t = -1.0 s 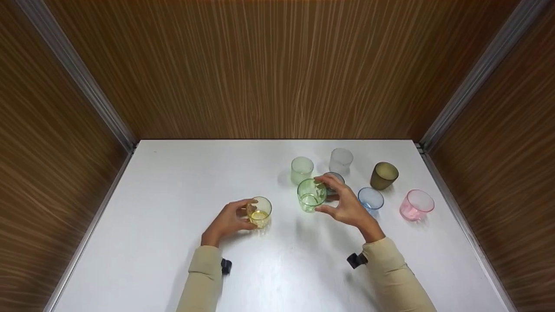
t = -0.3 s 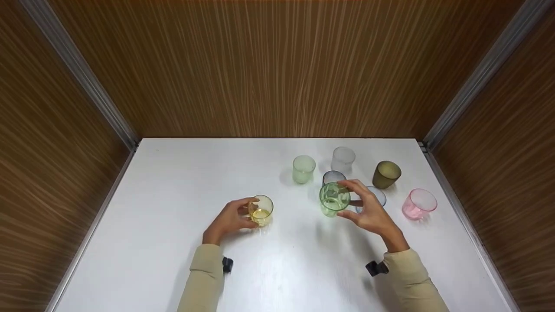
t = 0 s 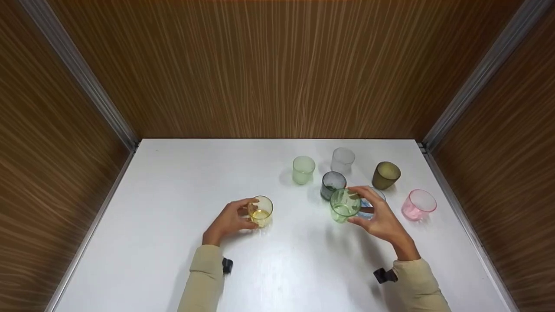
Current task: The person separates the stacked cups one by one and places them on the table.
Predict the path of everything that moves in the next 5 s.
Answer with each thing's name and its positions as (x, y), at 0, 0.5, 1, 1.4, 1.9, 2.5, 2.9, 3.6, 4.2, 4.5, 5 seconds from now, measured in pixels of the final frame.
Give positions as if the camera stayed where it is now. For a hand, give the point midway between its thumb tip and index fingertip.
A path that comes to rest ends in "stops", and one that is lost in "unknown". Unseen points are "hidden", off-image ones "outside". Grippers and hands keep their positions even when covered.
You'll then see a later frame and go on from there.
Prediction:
clear bright green cup: (344, 205) (368, 214) (390, 219) (406, 226) (417, 234) (417, 236) (417, 236) (412, 231) stops
clear yellow cup: (260, 211) (261, 211) (260, 211) (260, 211) (260, 212) (260, 211) (260, 212) (260, 212) (261, 212) (268, 212) (293, 213)
left hand: (263, 212) (263, 212) (263, 212) (263, 212) (264, 212) (263, 212) (263, 212) (263, 212) (264, 212) (271, 211) (295, 213)
right hand: (351, 202) (375, 211) (398, 218) (415, 225) (426, 230) (426, 234) (427, 233) (423, 228) (430, 226) (436, 220) (417, 202)

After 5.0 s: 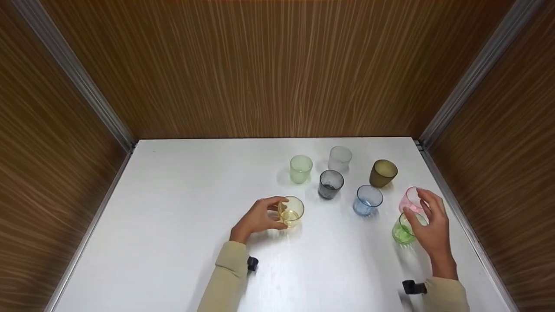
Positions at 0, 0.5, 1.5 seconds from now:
clear yellow cup: (290, 211) (310, 213) (330, 217)
left hand: (293, 212) (311, 214) (332, 217)
right hand: (414, 199) (398, 188) (389, 182)

